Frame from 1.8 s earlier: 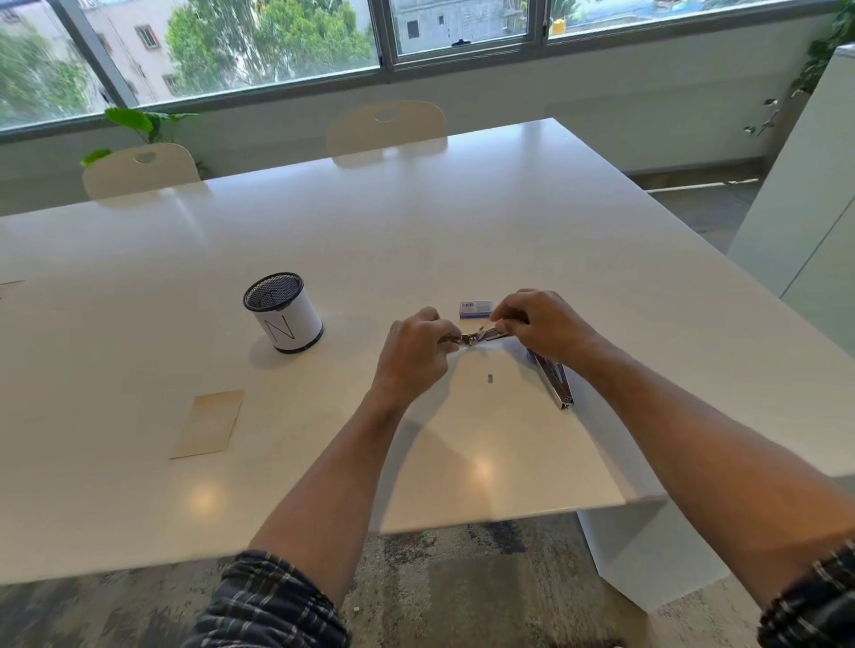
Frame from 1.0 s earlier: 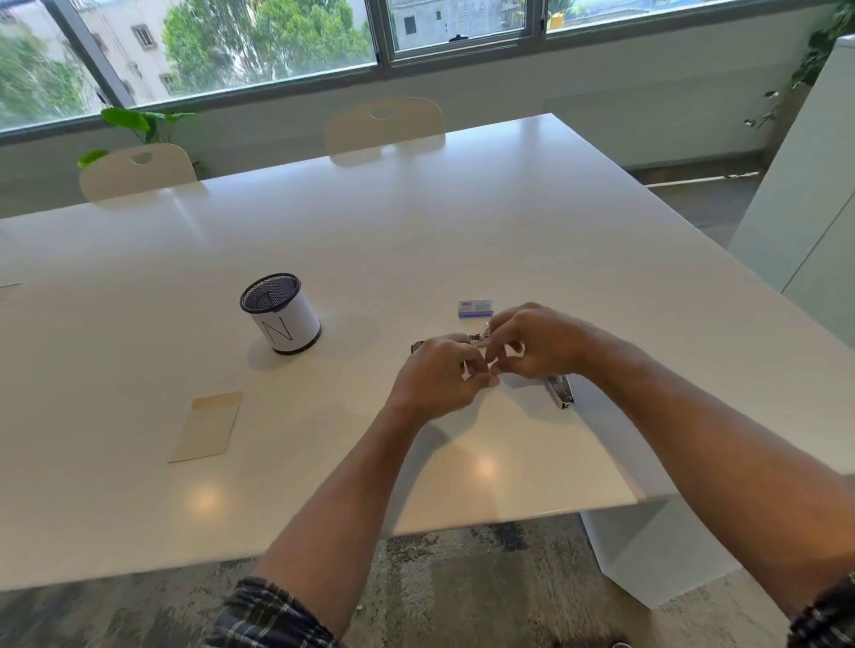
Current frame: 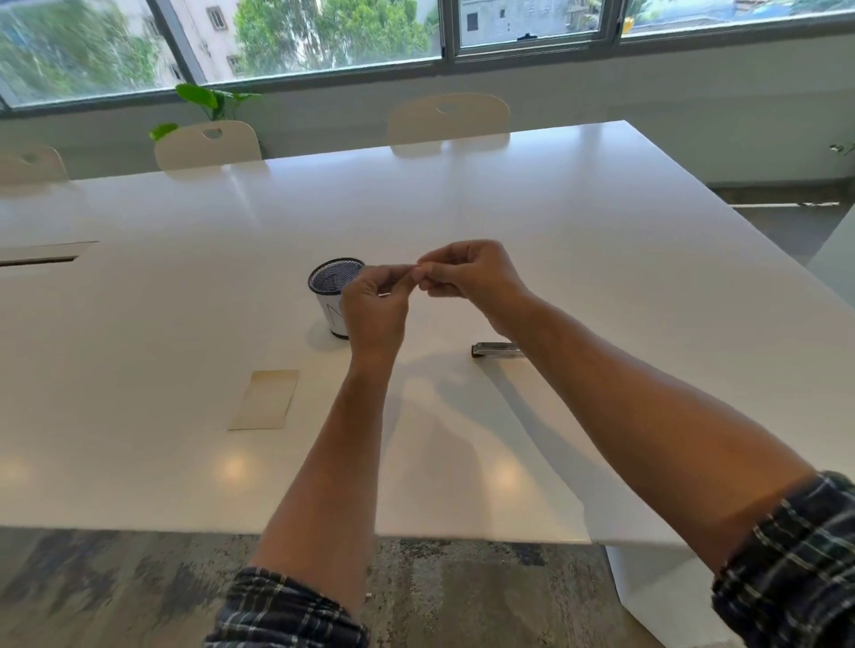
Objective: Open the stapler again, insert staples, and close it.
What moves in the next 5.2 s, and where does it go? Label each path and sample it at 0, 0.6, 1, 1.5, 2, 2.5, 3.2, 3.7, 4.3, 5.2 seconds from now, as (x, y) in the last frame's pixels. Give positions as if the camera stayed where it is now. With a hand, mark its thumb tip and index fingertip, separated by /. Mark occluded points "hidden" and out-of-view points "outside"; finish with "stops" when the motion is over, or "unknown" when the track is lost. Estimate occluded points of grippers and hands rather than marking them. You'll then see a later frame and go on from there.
left hand: (418, 272)/(414, 271) (335, 294)/(339, 284) (342, 282)/(349, 270) (470, 274)/(479, 265) (532, 324)/(539, 306) (521, 328)/(532, 312) stops
right hand: (426, 273)/(426, 269) (364, 263)/(351, 269) (366, 270)/(353, 270) (490, 272)/(478, 269) (560, 322)/(561, 310) (566, 331)/(566, 314) (569, 318)/(562, 313) (564, 313)/(561, 315) (573, 309)/(578, 310) (572, 319)/(565, 312)

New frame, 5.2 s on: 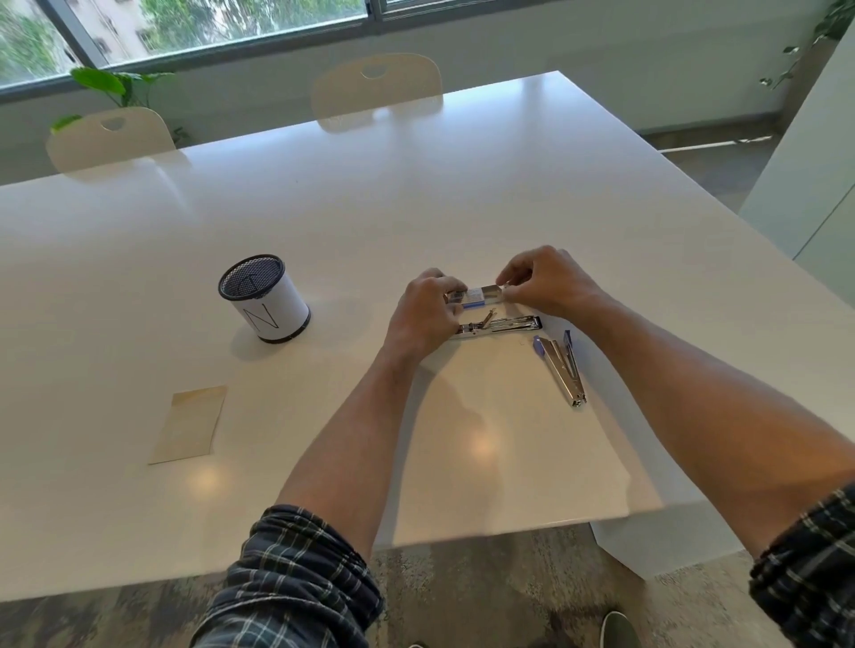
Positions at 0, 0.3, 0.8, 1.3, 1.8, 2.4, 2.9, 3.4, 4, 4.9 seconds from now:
small metal stapler with black tip: (486, 327) (486, 327) (486, 327) (486, 327) (486, 327) (486, 324) (488, 325) (473, 306) (475, 310) (480, 303)
left hand: (453, 306)/(464, 291) (453, 303)/(462, 289) (454, 305)/(460, 290) (451, 305)/(458, 289) (455, 304)/(458, 298) (486, 339)/(486, 306) (470, 341)/(493, 309) (470, 319)/(473, 297) (477, 322)/(478, 302) (469, 317)/(471, 298)
right hand: (507, 292)/(500, 286) (498, 294)/(495, 286) (500, 285)/(505, 283) (487, 293)/(492, 290) (483, 289)/(487, 287) (501, 291)/(507, 283) (509, 309)/(506, 294) (496, 308)/(495, 295) (490, 320)/(488, 307) (502, 303)/(494, 291)

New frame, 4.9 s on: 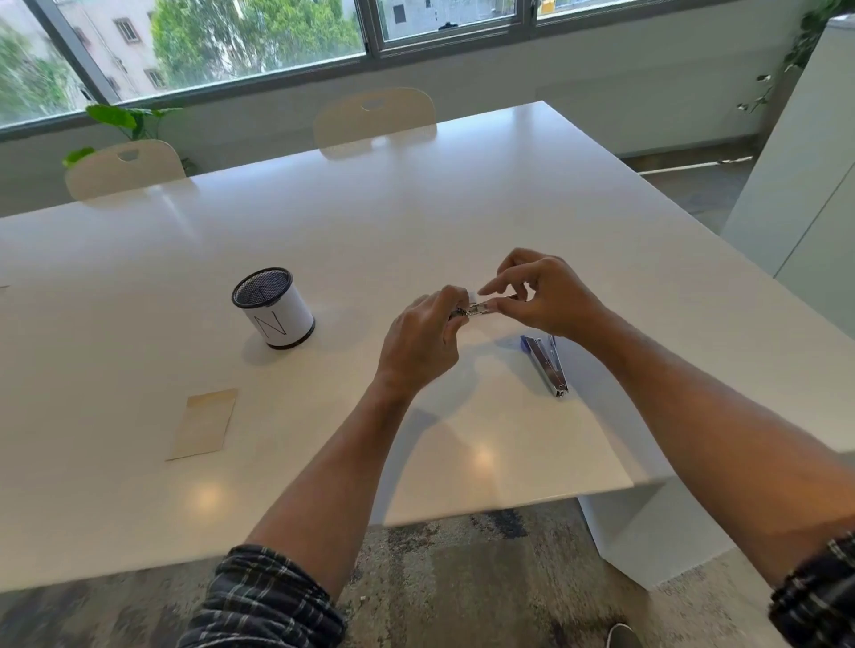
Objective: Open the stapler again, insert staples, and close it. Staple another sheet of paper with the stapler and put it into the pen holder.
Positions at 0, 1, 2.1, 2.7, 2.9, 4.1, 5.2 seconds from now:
small metal stapler with black tip: (472, 309) (473, 308) (460, 328) (467, 321) (466, 325) (445, 322) (416, 341)
left hand: (461, 318)/(461, 300) (454, 315)/(465, 300) (447, 310)/(427, 297) (480, 328)/(479, 311) (479, 331)/(480, 314) (436, 313)/(456, 325) (239, 389)/(245, 377)
right hand: (489, 305)/(482, 294) (501, 312)/(494, 286) (500, 311)/(488, 296) (457, 299)/(462, 283) (455, 305)/(461, 300) (437, 296)/(431, 300) (394, 328)/(388, 320)

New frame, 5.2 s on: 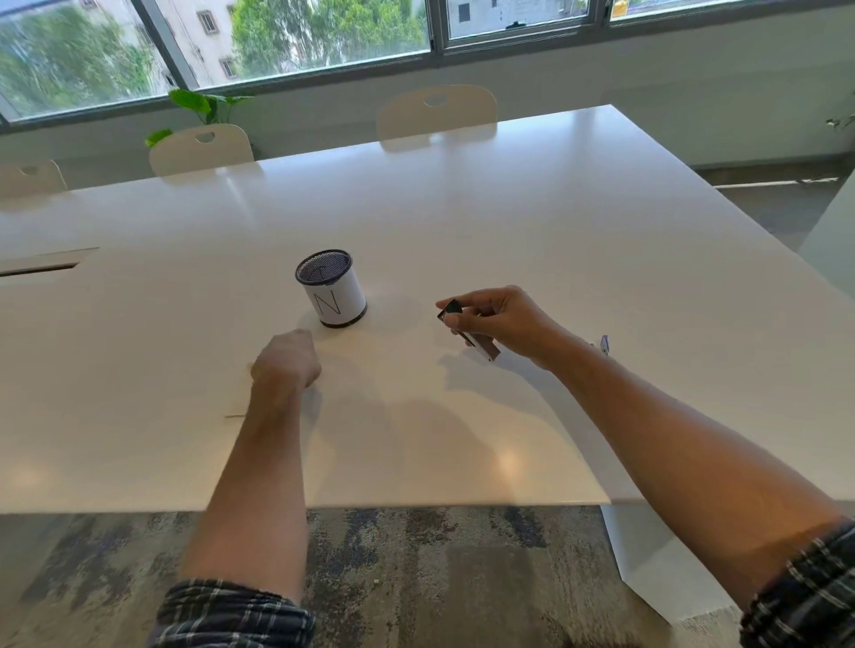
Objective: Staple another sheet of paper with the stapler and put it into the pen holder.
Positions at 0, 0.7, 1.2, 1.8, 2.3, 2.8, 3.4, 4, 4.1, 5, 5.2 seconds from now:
small metal stapler with black tip: (469, 331) (477, 334) (477, 329) (503, 318) (542, 282) (528, 323) (526, 330) (546, 290) (544, 288) (512, 311) (509, 318)
tan sheet of paper: (240, 405) (277, 395) (330, 393) (467, 362) (505, 310) (496, 323) (491, 318) (503, 308) (497, 305) (484, 274) (495, 276)
left hand: (295, 360)/(299, 350) (285, 378)/(293, 355) (338, 363)/(343, 352) (484, 316)/(472, 303) (494, 326)/(491, 316) (460, 305)/(492, 321) (472, 314)/(489, 313) (478, 309)/(492, 306) (471, 307)/(481, 305) (465, 287)/(461, 286) (476, 289)/(472, 290)
right hand: (449, 316)/(443, 309) (454, 318)/(449, 308) (460, 310)/(447, 309) (464, 341)/(482, 338) (504, 292)/(512, 286) (509, 333)/(505, 327) (504, 335)/(503, 330) (508, 303)/(514, 303) (509, 293)/(513, 307) (489, 302)/(491, 301) (491, 296)/(488, 297)

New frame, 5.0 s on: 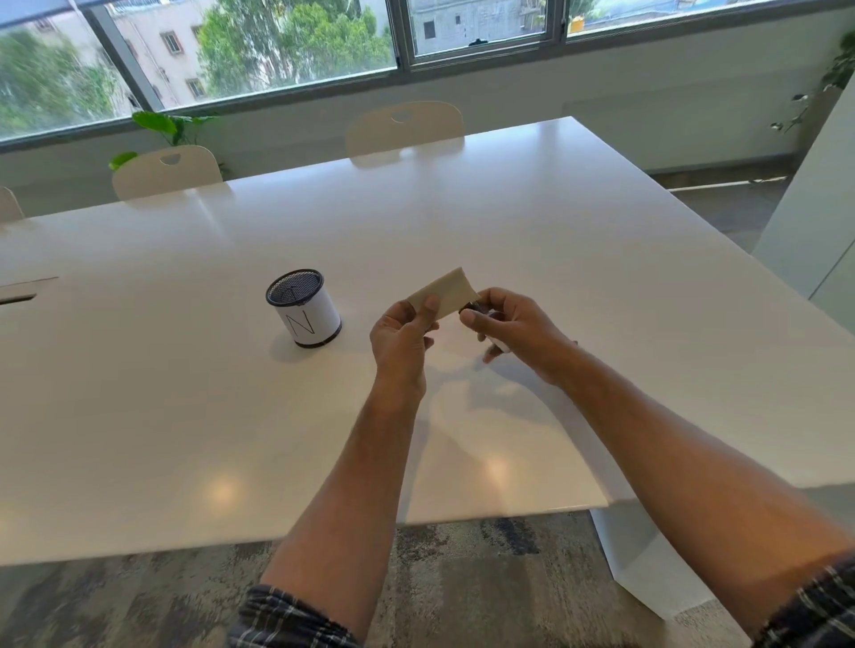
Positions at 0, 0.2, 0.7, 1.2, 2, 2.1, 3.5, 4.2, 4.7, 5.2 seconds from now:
small metal stapler with black tip: (484, 322) (481, 329) (491, 333) (493, 334) (493, 326) (495, 329) (533, 290) (537, 289) (448, 269) (360, 241)
tan sheet of paper: (442, 294) (454, 295) (470, 298) (473, 297) (479, 286) (480, 290) (478, 305) (484, 300) (389, 285) (320, 260)
left hand: (436, 301)/(432, 300) (448, 302)/(443, 303) (470, 305)/(457, 309) (466, 300)/(460, 308) (486, 298)/(489, 294) (489, 300)/(491, 299) (444, 307)/(464, 314) (454, 313)/(458, 315) (360, 308)/(363, 305) (309, 320)/(293, 293)
right hand: (461, 315)/(463, 313) (461, 309)/(460, 310) (470, 299)/(466, 309) (470, 304)/(472, 316) (481, 292)/(478, 295) (475, 295)/(477, 301) (487, 294)/(512, 307) (497, 299)/(517, 308) (416, 282)/(423, 288) (341, 258)/(359, 267)

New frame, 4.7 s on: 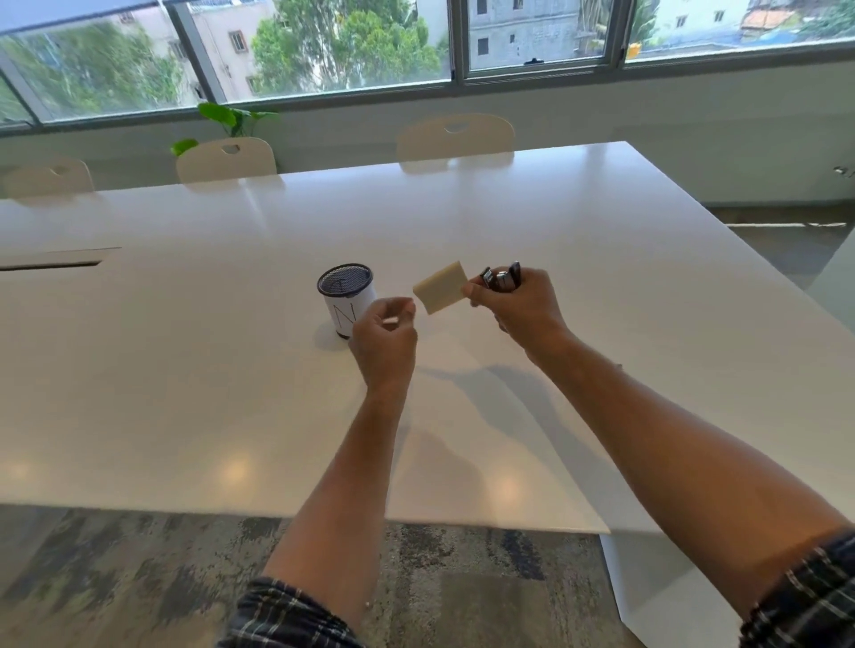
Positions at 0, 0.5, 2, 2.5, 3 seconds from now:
small metal stapler with black tip: (501, 278) (416, 242) (478, 322) (513, 370) (508, 390)
tan sheet of paper: (441, 287) (376, 256) hidden hidden hidden
left hand: (409, 306)/(412, 304) (357, 313)/(345, 286) (456, 293)/(467, 299) (498, 342)/(506, 351) (499, 361)/(500, 372)
right hand: (468, 287)/(473, 294) (397, 256)/(412, 267) (475, 293)/(468, 311) (533, 339)/(528, 354) (529, 362)/(515, 368)

